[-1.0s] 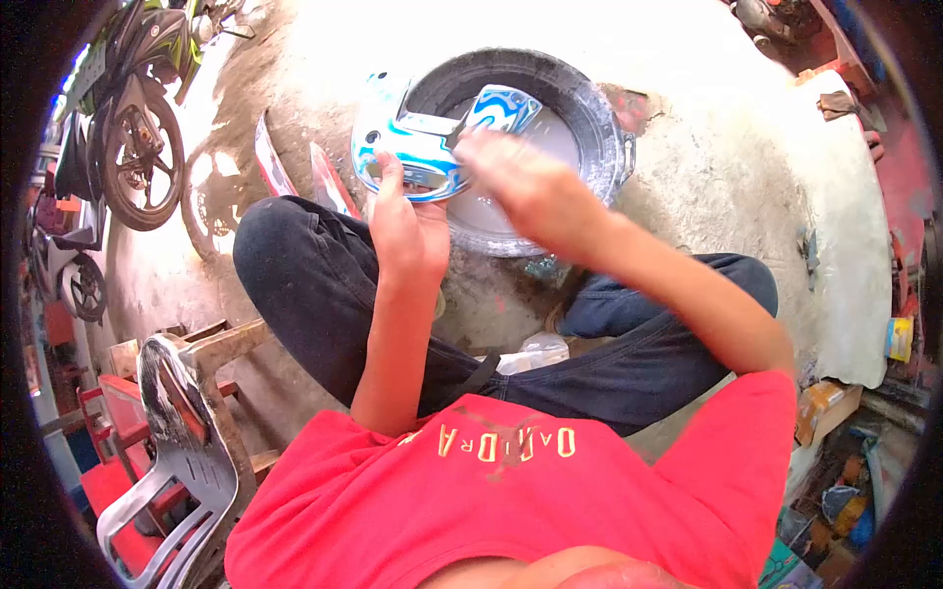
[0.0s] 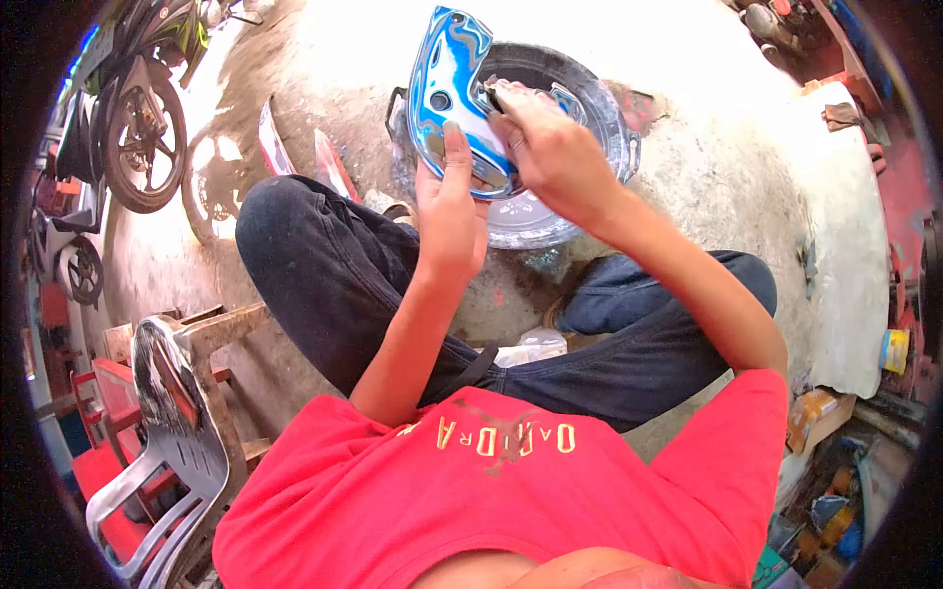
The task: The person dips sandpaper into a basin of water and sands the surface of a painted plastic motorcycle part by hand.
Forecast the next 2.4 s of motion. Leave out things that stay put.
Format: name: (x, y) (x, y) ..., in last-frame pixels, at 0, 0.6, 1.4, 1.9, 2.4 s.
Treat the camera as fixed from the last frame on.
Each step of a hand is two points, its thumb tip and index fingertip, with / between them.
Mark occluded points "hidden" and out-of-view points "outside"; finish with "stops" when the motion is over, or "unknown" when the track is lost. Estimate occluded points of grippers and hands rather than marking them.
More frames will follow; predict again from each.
blue and white plastic motorcycle part: (461, 130) (447, 119) (435, 132) (440, 137) (422, 141)
dark sandpaper piece: (494, 100) (461, 110) (527, 85) (534, 174) (542, 132)
left hand: (450, 129)/(459, 108) (449, 135)/(454, 115) (390, 129)/(400, 110) (400, 132)/(404, 118) (383, 139)/(388, 124)
right hand: (505, 127)/(502, 91) (474, 142)/(474, 104) (540, 110)/(531, 87) (530, 178)/(532, 175) (530, 116)/(536, 126)

